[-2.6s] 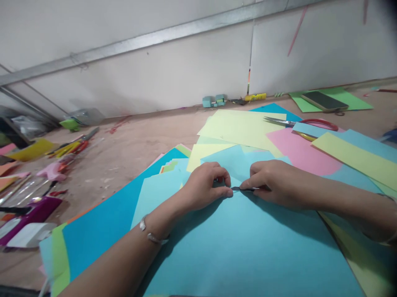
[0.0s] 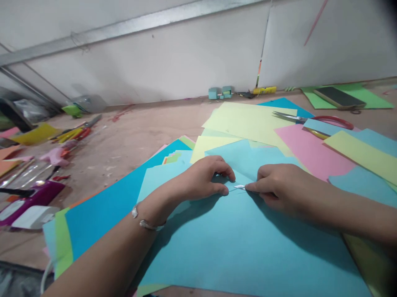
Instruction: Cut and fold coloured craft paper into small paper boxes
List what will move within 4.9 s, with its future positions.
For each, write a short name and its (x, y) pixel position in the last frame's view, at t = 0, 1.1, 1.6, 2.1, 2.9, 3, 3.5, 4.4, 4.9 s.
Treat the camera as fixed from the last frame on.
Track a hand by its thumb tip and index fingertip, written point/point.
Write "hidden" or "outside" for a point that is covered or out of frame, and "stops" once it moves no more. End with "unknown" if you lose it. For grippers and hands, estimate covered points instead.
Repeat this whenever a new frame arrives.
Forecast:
slim metal craft knife: (244, 188) (250, 191) (265, 190) (260, 189) (264, 195) (263, 196) (263, 198) (266, 194) (268, 196)
left hand: (229, 190)/(233, 183) (228, 190)/(233, 182) (228, 190)/(232, 182) (228, 190)/(234, 182) (226, 192)/(227, 188) (226, 192)/(227, 191) (226, 192)/(226, 191) (236, 193)/(225, 189) (229, 188)/(233, 190)
right hand: (263, 191)/(254, 200) (263, 193)/(256, 199) (283, 189)/(260, 193) (264, 190)/(252, 190) (266, 192)/(257, 198) (264, 192)/(254, 197) (256, 191)/(251, 198) (263, 190)/(255, 197) (263, 191)/(253, 197)

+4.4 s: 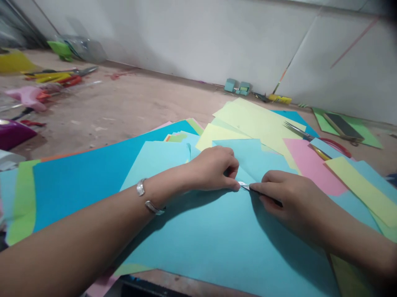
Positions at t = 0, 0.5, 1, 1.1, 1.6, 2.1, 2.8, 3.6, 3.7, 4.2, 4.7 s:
slim metal craft knife: (268, 197) (269, 199) (270, 198) (270, 197) (269, 206) (266, 208) (264, 207) (253, 204) (252, 205) (267, 187) (283, 154)
left hand: (239, 190)/(228, 184) (232, 183)/(236, 186) (233, 185)/(242, 191) (233, 185)/(244, 190) (229, 185)/(242, 186) (229, 185)/(242, 186) (225, 185)/(242, 187) (226, 185)/(242, 187) (225, 184)/(242, 186) (213, 170)/(245, 182) (227, 184)/(247, 176)
right hand: (265, 193)/(255, 198) (265, 194)/(252, 197) (267, 192)/(253, 197) (267, 193)/(254, 196) (262, 195)/(253, 201) (257, 195)/(249, 199) (257, 195)/(247, 196) (248, 195)/(241, 197) (250, 195)/(239, 199) (282, 185)/(258, 184) (286, 158)/(276, 162)

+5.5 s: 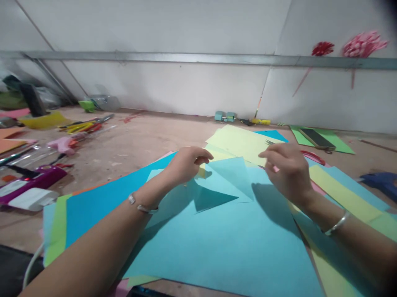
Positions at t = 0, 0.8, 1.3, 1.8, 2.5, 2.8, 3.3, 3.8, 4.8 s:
small light blue paper square: (222, 180) (222, 178) (229, 172) (232, 174) (231, 169) (239, 182) (246, 198) (256, 207) (261, 218)
left hand: (200, 161)/(212, 161) (208, 168)/(202, 170) (209, 154)/(211, 152) (210, 158)/(211, 153) (227, 155)/(223, 159) (234, 174)/(226, 178) (236, 190)/(226, 196) (244, 197)/(232, 203) (246, 214)/(238, 214)
right hand: (266, 159)/(257, 162) (244, 177)/(245, 184) (247, 170)/(248, 174) (254, 169)/(251, 165) (253, 170)/(247, 169) (257, 166)/(248, 157) (253, 169)/(254, 175) (264, 156)/(251, 171) (260, 161)/(259, 177)

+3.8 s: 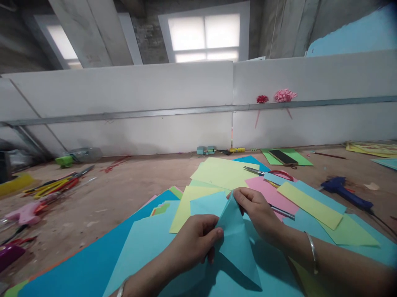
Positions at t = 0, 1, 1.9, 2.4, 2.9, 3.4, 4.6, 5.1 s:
small light blue paper square: (238, 238) (243, 248) (236, 245) (212, 221) (214, 202) (212, 201) (220, 195) (222, 210)
left hand: (225, 230)/(216, 239) (230, 248)/(222, 251) (223, 217)/(210, 230) (201, 190)/(189, 207) (208, 208)/(203, 216) (207, 206)/(202, 210) (231, 224)/(225, 224) (218, 236)/(215, 224)
right hand: (232, 188)/(228, 202) (229, 193)/(235, 206) (221, 220)/(229, 228) (219, 220)/(228, 231) (225, 199)/(235, 214) (227, 204)/(228, 208) (221, 208)/(228, 217) (229, 195)/(235, 200)

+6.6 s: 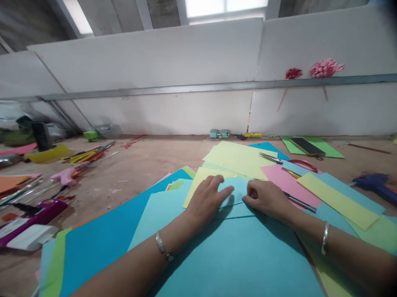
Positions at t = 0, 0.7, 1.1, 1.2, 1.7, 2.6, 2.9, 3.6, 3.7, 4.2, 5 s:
small light blue paper square: (236, 198) (228, 197) (226, 197) (225, 198) (226, 197) (226, 194) (228, 189) (230, 188) (229, 190) (232, 187) (235, 192)
left hand: (223, 195)/(230, 192) (202, 205)/(219, 210) (201, 220)/(209, 224) (198, 224)/(208, 227) (184, 231)/(189, 242) (209, 201)/(211, 193) (210, 187)/(211, 189) (219, 184)/(214, 160) (218, 181)/(215, 161) (221, 184)/(217, 180) (205, 183)/(216, 162)
right hand: (245, 196)/(248, 196) (247, 195)/(249, 199) (232, 208)/(234, 214) (236, 207)/(236, 212) (249, 198)/(250, 204) (244, 195)/(237, 185) (243, 192)/(239, 183) (246, 182)/(245, 186) (246, 182)/(245, 188) (251, 178)/(252, 182) (250, 179)/(249, 176)

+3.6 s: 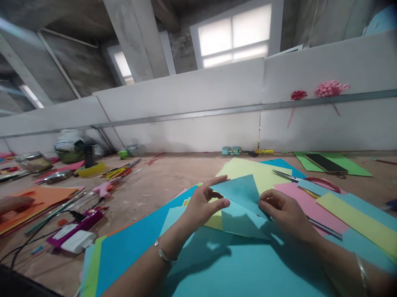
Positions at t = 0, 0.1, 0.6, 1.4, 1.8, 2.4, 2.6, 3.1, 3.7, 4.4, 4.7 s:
small light blue paper square: (243, 205) (242, 208) (244, 205) (248, 210) (249, 211) (246, 211) (248, 216) (242, 201) (247, 213) (239, 198) (244, 203)
left hand: (232, 201)/(227, 178) (231, 198)/(228, 179) (234, 201)/(230, 197) (220, 200)/(229, 180) (244, 230)/(242, 203) (236, 208)/(232, 208) (234, 209)/(232, 216) (232, 199)/(225, 214) (233, 202)/(234, 204) (224, 191)/(223, 197) (229, 195)/(226, 204)
right hand: (258, 201)/(258, 204) (258, 201)/(258, 207) (263, 196)/(265, 201) (262, 197)/(261, 195) (260, 197)/(260, 197) (258, 206)/(255, 205) (258, 204)/(255, 206) (258, 204)/(258, 210) (259, 199)/(258, 199) (257, 207)/(258, 211) (262, 196)/(260, 200)

